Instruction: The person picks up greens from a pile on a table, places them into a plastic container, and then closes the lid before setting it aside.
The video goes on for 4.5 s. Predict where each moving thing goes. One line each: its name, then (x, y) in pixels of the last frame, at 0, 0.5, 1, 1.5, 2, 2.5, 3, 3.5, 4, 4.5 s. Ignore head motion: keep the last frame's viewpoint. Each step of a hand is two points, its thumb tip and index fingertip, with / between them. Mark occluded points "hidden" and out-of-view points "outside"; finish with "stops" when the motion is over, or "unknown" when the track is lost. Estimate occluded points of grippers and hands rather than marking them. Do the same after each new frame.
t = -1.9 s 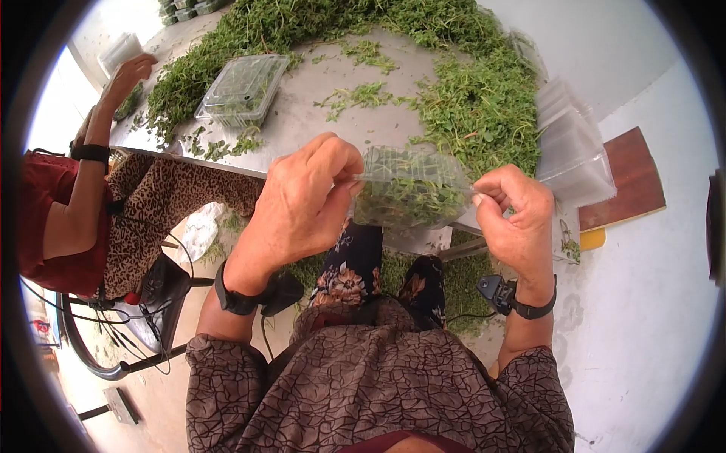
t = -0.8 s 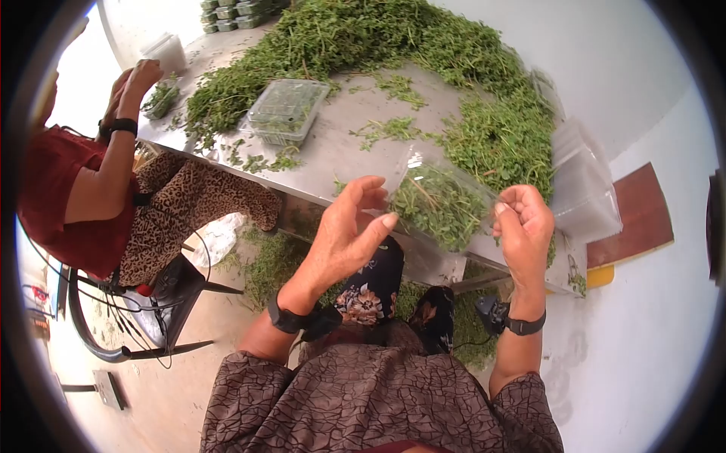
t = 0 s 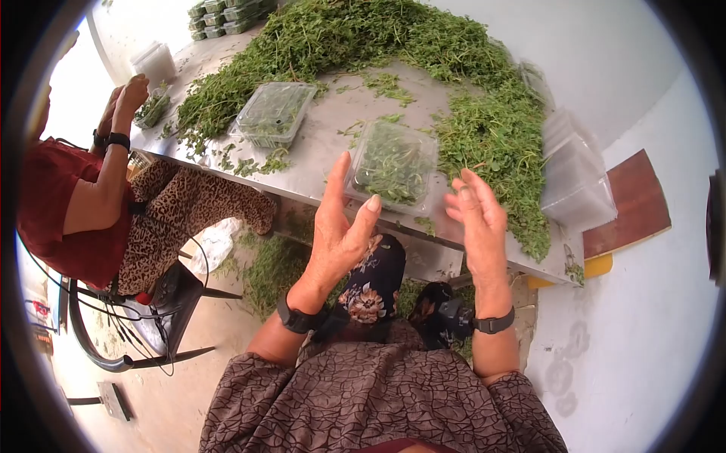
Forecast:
clear clamshell container packed with greens: (394, 168) (398, 165) (398, 164) (393, 162) (397, 163) (403, 157) (389, 158) (396, 171) (407, 163) (358, 140)
left hand: (373, 199)/(344, 155) (383, 200)/(357, 158) (381, 198)/(359, 158) (378, 193)/(358, 156) (388, 198)/(360, 151) (392, 188)/(373, 145) (361, 163)/(352, 133) (354, 148)/(364, 122) (384, 150)/(367, 121) (341, 143)/(317, 117)
right hand: (461, 189)/(459, 175) (436, 200)/(442, 165) (438, 198)/(443, 164) (436, 194)/(441, 162) (442, 194)/(439, 165) (437, 194)/(435, 170) (442, 196)/(439, 170) (451, 185)/(436, 169) (459, 187)/(450, 164) (453, 194)/(439, 176)

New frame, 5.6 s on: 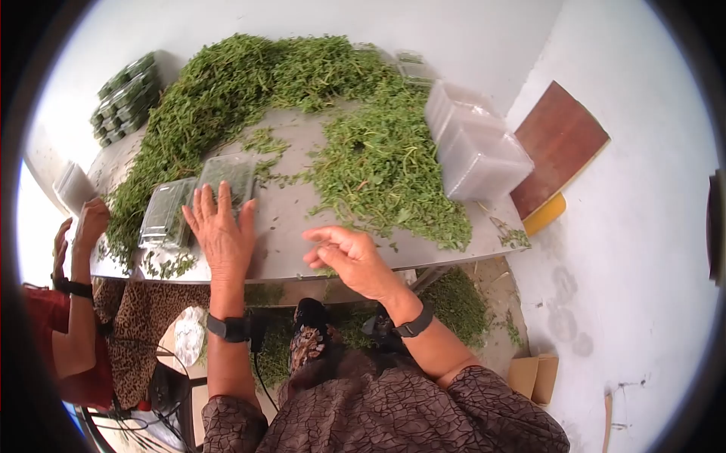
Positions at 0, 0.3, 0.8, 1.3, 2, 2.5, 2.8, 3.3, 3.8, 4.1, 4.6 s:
open clear clamshell container: (476, 134) (476, 134) (476, 134) (470, 133) (467, 125) (477, 102) (451, 77) (338, 183) (321, 198) (324, 202) (307, 226)
left hand: (247, 204)/(221, 184) (245, 202)/(220, 177) (268, 225)/(256, 207) (265, 226)/(259, 214) (263, 228)/(256, 218) (263, 228)/(256, 215) (264, 228)/(255, 214) (283, 234)/(275, 214) (251, 219)/(237, 192) (256, 218)/(246, 195) (254, 218)/(250, 196)
right hand: (320, 249)/(306, 237) (320, 247)/(306, 236) (485, 168)/(493, 150) (488, 159)/(487, 153) (501, 134)/(501, 126) (520, 98)/(524, 90) (523, 116)/(531, 107) (388, 246)/(389, 239) (363, 265)/(361, 259) (356, 265)/(354, 256) (338, 292)/(331, 284)

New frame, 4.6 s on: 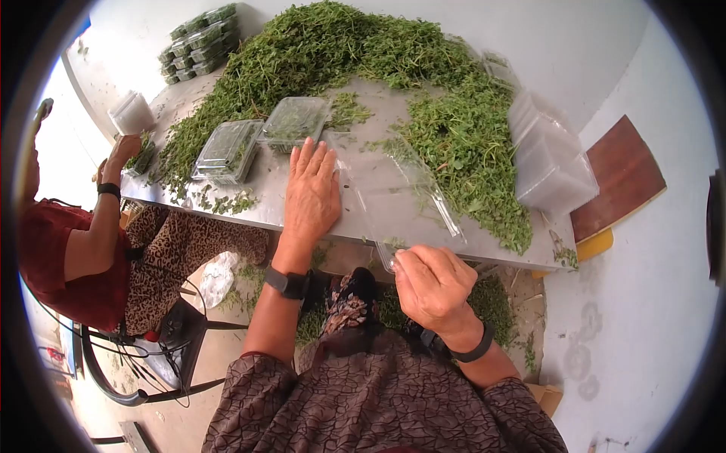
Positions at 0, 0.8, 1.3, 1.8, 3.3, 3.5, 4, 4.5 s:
open clear clamshell container: (391, 190) (381, 184) (361, 205) (341, 189) (335, 170) stops
handful of leafy greens: hidden hidden hidden hidden (463, 112) (472, 103) (462, 134) (475, 118)
left hand: (330, 174)/(331, 151) (351, 227)/(329, 186) (294, 211)/(314, 198) (256, 188)/(248, 166) (346, 207)/(362, 181) stops
right hand: (405, 262)/(404, 251) (375, 268)/(371, 249) (421, 231)/(418, 197) (389, 210)/(393, 203) (473, 121)/(457, 109) (483, 109)/(471, 97) (463, 161)/(455, 129) (477, 125)/(472, 116)

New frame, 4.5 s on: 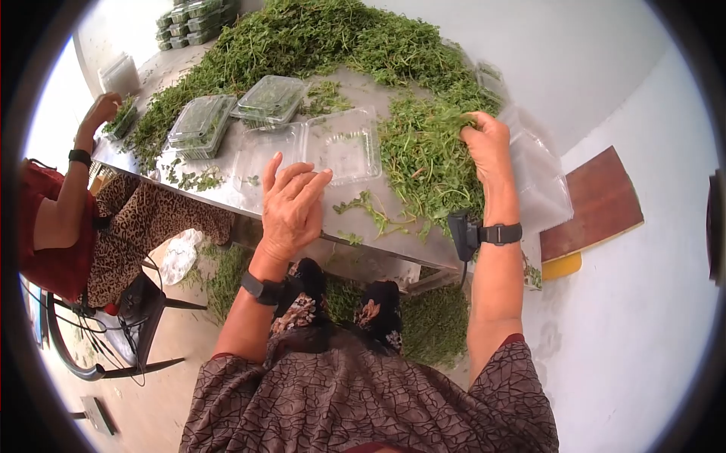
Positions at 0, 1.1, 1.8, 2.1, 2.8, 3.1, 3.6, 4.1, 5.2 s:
handful of leafy greens: (456, 125) (348, 111) (347, 135) (342, 147) (365, 199) (356, 201) (345, 213) (274, 200) (315, 198)
left hand: (309, 193)/(329, 172) (369, 107)/(374, 87) (316, 109)/(339, 106) (316, 128)/(333, 126) (365, 172)/(384, 168) (379, 193)/(382, 183) (368, 198)/(372, 194) (251, 179)/(264, 171) (281, 173)/(309, 169)
right hand: (457, 132)/(454, 122) (371, 128)/(361, 101) (410, 136)/(412, 120) (434, 168)/(439, 158) (398, 212)/(401, 198) (399, 223)/(399, 207) (392, 219)/(395, 210) (436, 166)/(433, 158) (350, 233)/(354, 224)

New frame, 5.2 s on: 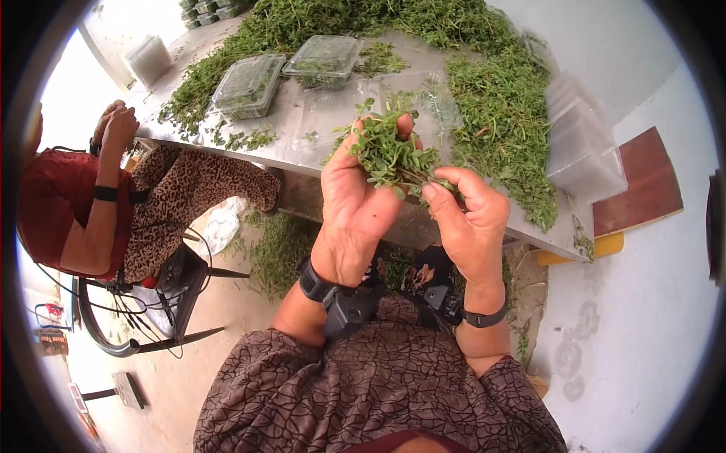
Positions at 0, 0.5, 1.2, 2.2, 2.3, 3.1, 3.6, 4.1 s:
handful of leafy greens: (388, 149) (399, 156) (360, 138) (299, 126) (300, 124) (417, 95) (422, 101) (424, 106)
left hand: (349, 124)/(381, 119) (364, 128)/(390, 129) (320, 111)/(342, 106) (274, 113)/(276, 102) (271, 111)/(278, 100) (412, 82)/(395, 62) (404, 100)/(417, 59) (398, 119)/(412, 87)
right hand: (427, 187)/(430, 177) (419, 187)/(427, 177) (437, 184)/(435, 190) (485, 76)/(478, 80) (477, 74)/(468, 78) (513, 104)/(501, 106) (515, 100)/(504, 102) (445, 86)/(449, 87)

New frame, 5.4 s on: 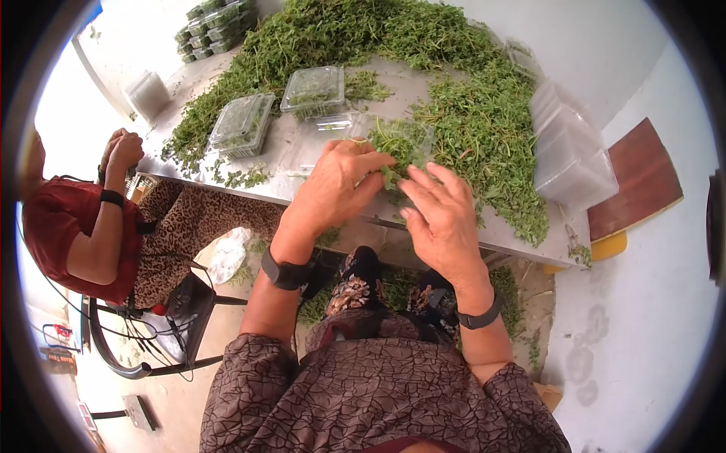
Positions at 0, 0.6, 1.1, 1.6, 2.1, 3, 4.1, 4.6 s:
small green sprig: hidden hidden hidden (403, 212) (411, 226) hidden hidden hidden
small bunch of leafy greens: hidden hidden hidden hidden hidden (470, 168) (471, 150) (467, 107)
left hand: (374, 180)/(390, 159) (381, 166)/(407, 129) (363, 172)/(391, 145) (382, 265)/(401, 261) (383, 269)/(399, 234) (384, 192)/(393, 176) (366, 204)/(379, 178) unknown
right hand: (409, 211)/(407, 183) (406, 201)/(400, 176) (403, 185)/(398, 168) (392, 244)/(387, 219) (408, 232)/(400, 231) (455, 218)/(451, 195) (474, 159)/(471, 153) (462, 118)/(462, 111)

